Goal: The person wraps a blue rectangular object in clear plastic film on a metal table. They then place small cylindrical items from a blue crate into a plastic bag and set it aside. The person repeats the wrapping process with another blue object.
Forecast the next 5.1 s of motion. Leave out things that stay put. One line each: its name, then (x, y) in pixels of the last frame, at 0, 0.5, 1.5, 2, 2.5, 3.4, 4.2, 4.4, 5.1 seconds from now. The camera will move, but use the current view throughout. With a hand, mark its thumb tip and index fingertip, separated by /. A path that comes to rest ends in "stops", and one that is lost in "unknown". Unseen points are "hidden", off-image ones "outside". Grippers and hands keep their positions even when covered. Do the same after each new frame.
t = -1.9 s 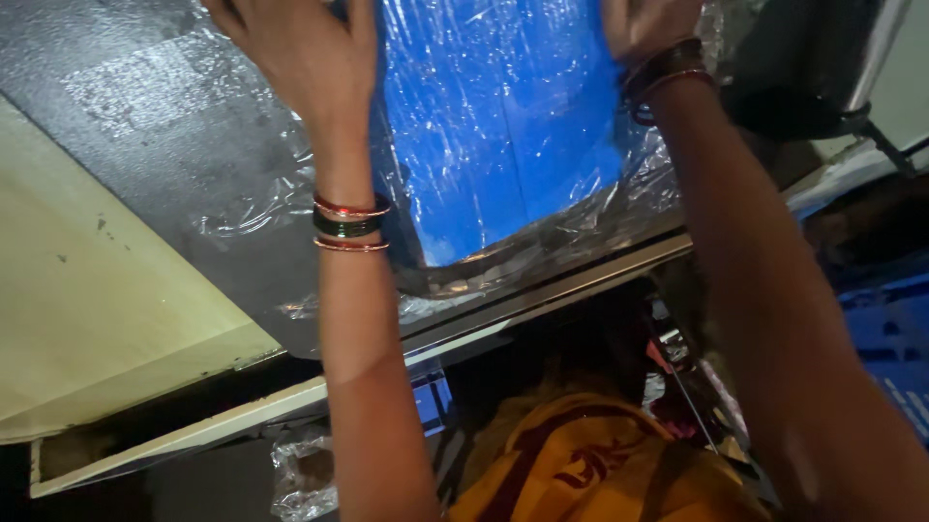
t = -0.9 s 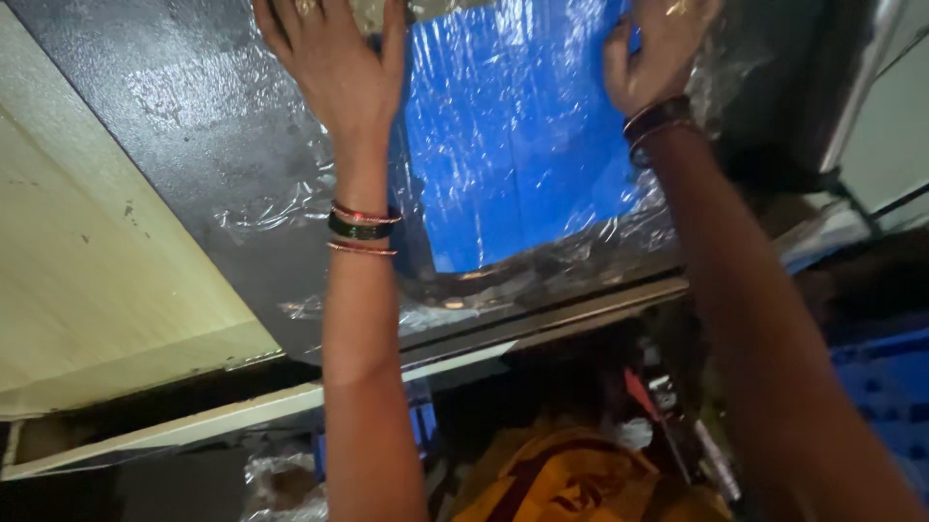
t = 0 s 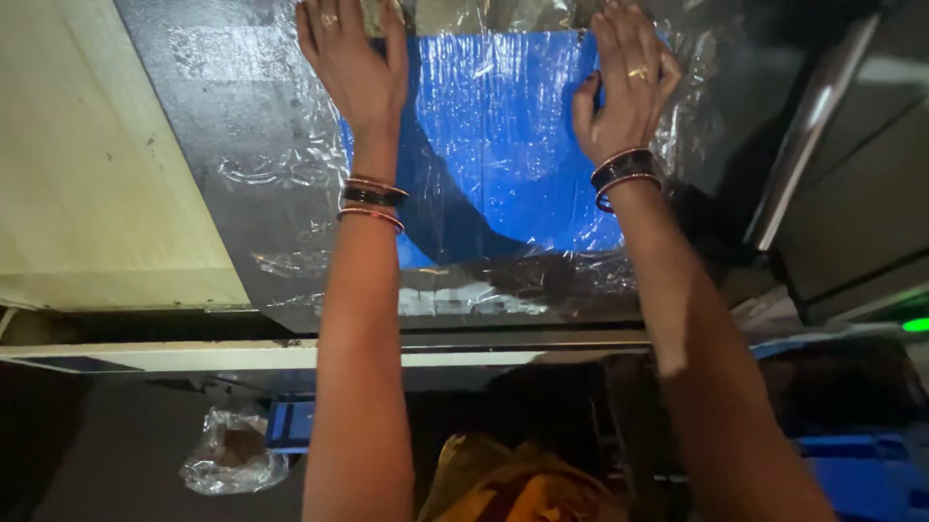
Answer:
left hand: outside (392, 10)/outside (390, 16)/outside (394, 19)/(368, 5) (394, 19)/(367, 6) (389, 21)/outside (390, 19)/outside (390, 21)/outside (390, 19)/outside

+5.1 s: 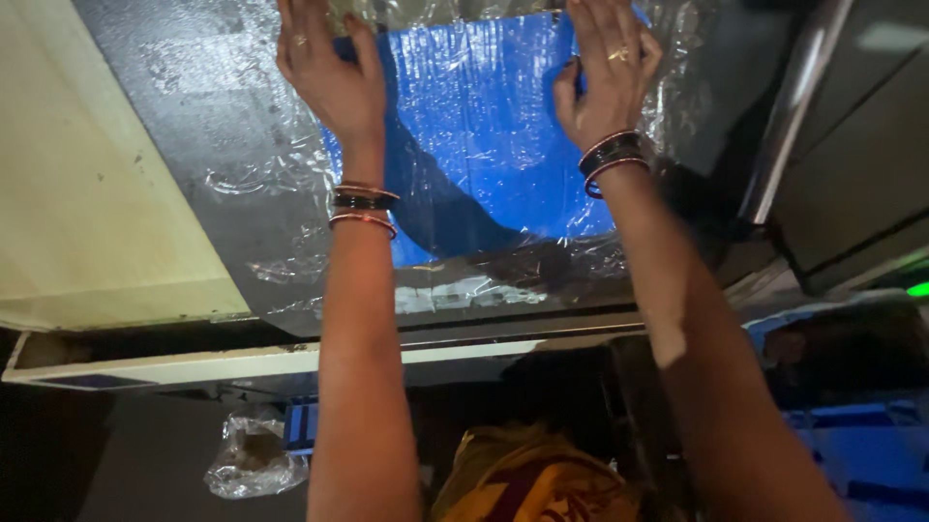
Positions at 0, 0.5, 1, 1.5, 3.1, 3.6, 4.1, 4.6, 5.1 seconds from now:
sliding machine door with blue panel and steel handle: (479, 139) (479, 139) (479, 139) (450, 126) (155, 233) stops
left hand: (350, 11)/outside (347, 9)/outside (695, 114)/(702, 38) (802, 169)/(772, 196) (412, 179)/(406, 168) (404, 109)/(403, 114) (576, 312)/(576, 305) (687, 414)/(688, 416) (647, 375)/(654, 365)
right hand: (574, 65)/outside (572, 71)/(574, 2) (568, 208)/(579, 170) outside/(652, 507) (894, 308)/(871, 286) (876, 354)/(868, 334) (652, 446)/(667, 439) (720, 437)/(724, 418) (687, 356)/(700, 320)

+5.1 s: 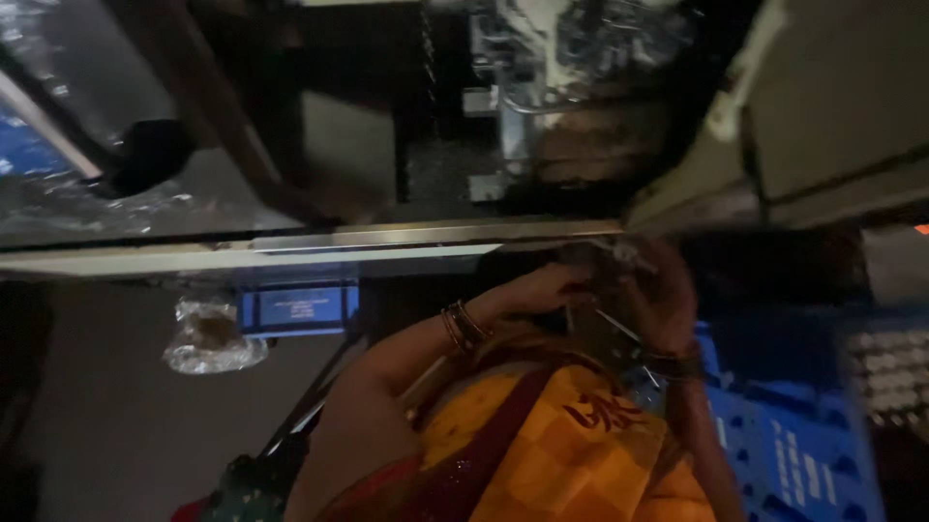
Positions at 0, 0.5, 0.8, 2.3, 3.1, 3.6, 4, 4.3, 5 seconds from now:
sliding machine door with blue panel and steel handle: (36, 138) (36, 138) (36, 138) (36, 138) (91, 145) (177, 132) (281, 102) (371, 71) (529, 98)
dark metal shaft: (598, 258) (387, 54) outside outside outside outside hidden hidden hidden
small metal clamp with cross pin: hidden hidden hidden hidden (611, 326) (611, 326) (611, 326) (615, 330) (679, 360)
left hand: (589, 299)/(598, 287) (414, 46)/(409, 41) outside outside (92, 118)/(67, 102) (160, 127)/(139, 123) (408, 134)/(370, 65) (560, 140)/(551, 68) (631, 352)/(614, 344)
right hand: (630, 283)/(650, 248) (860, 280)/(897, 267) (866, 281)/(903, 269) (884, 301)/(917, 288) (857, 290)/(883, 254) (608, 319)/(616, 305) (610, 328)/(612, 315) (600, 341)/(602, 338) (678, 363)/(683, 358)

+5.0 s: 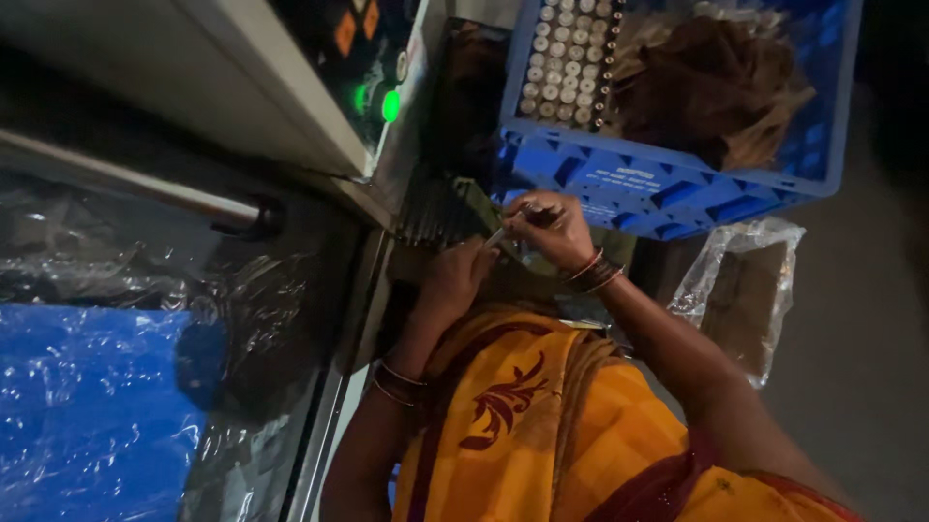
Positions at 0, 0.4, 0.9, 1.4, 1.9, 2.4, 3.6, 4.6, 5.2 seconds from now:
shiny machined metal shaft: (505, 229) (646, 122) (640, 105) (646, 106) (647, 104) (629, 109) (633, 104) hidden hidden
small metal clamp with cross pin: (486, 246) (506, 237) (532, 224) (530, 236) (523, 240) (523, 245) (510, 245) hidden hidden
left hand: (491, 252)/(483, 259) (471, 229)/(473, 220) (512, 227)/(521, 227) (515, 237)/(523, 234) (511, 239)/(520, 235) (510, 240)/(520, 237) (498, 241)/(507, 235) (460, 222)/(467, 215) (424, 258)/(430, 248)
right hand: (508, 221)/(505, 214) (670, 106)/(681, 93) (621, 107)/(634, 90) (630, 101)/(642, 83) (632, 99)/(646, 87) (600, 121)/(610, 110) (615, 115)/(632, 117) (569, 165)/(575, 156) (479, 246)/(492, 236)

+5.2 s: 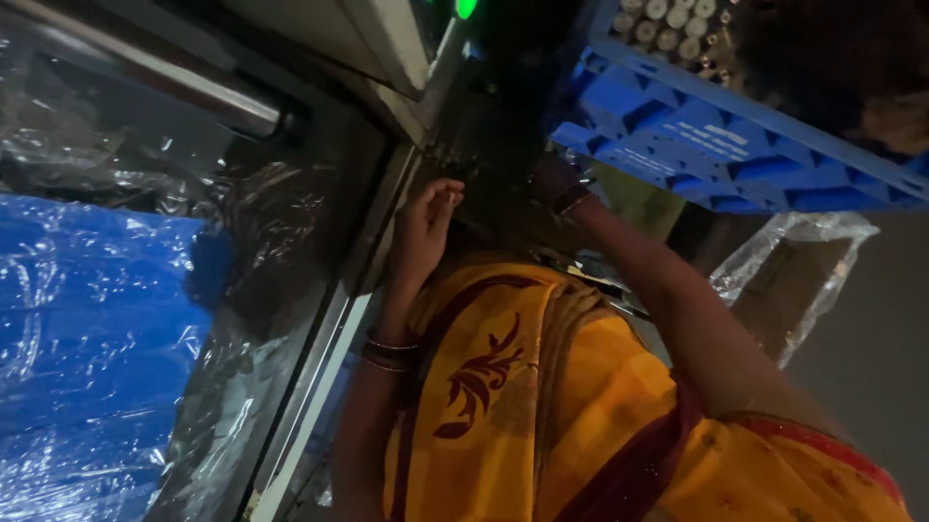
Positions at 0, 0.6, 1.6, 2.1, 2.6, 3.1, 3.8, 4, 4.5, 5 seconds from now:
small metal clamp with cross pin: hidden hidden (415, 164) (478, 225) (471, 224) (502, 197) (539, 165) stops
brown cloth rag: (835, 65) (835, 65) (835, 65) (835, 65) (835, 65) (835, 65) (835, 65) (877, 61) (920, 63) (714, 126)
left hand: (451, 196)/(459, 186) (440, 203)/(442, 195) (440, 161)/(411, 186) (463, 170)/(482, 199) (452, 173)/(474, 196) (468, 172)/(491, 184) (536, 177)/(542, 173) (560, 180)/(569, 175) (691, 149)/(710, 128) (717, 179)/(727, 173)
right hand: (510, 187)/(525, 177) (488, 138)/(497, 117) (593, 166)/(577, 155) (542, 167)/(551, 165) (510, 190)/(533, 184) (521, 174)/(531, 163) (581, 195)/(571, 176) (782, 98)/(785, 71) outside (687, 226)/(708, 171)

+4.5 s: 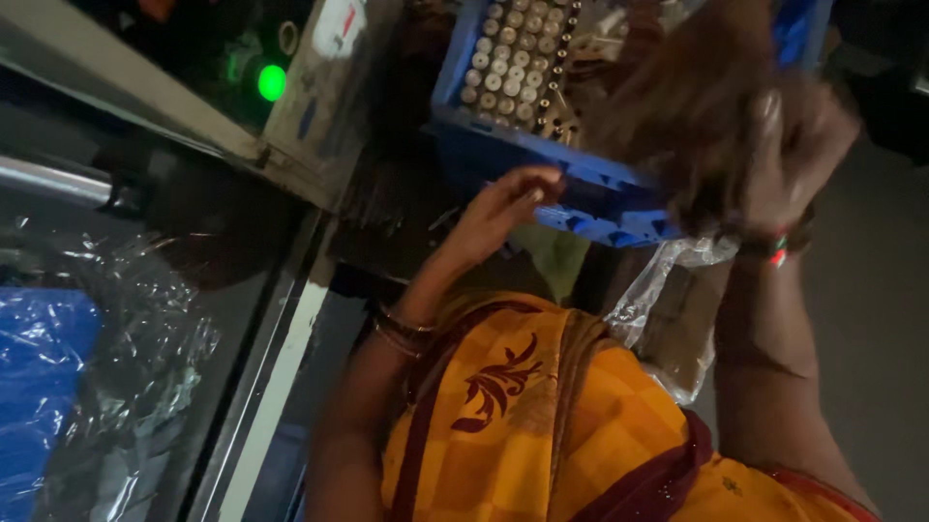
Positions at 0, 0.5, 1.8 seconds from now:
brown cloth rag: (697, 109) (561, 171) (506, 240)
left hand: (537, 191)/(554, 173) (565, 215)/(579, 209) (531, 88)/(531, 53)
right hand: (755, 99)/(746, 109) (556, 259)/(559, 209) (621, 71)/(607, 71)

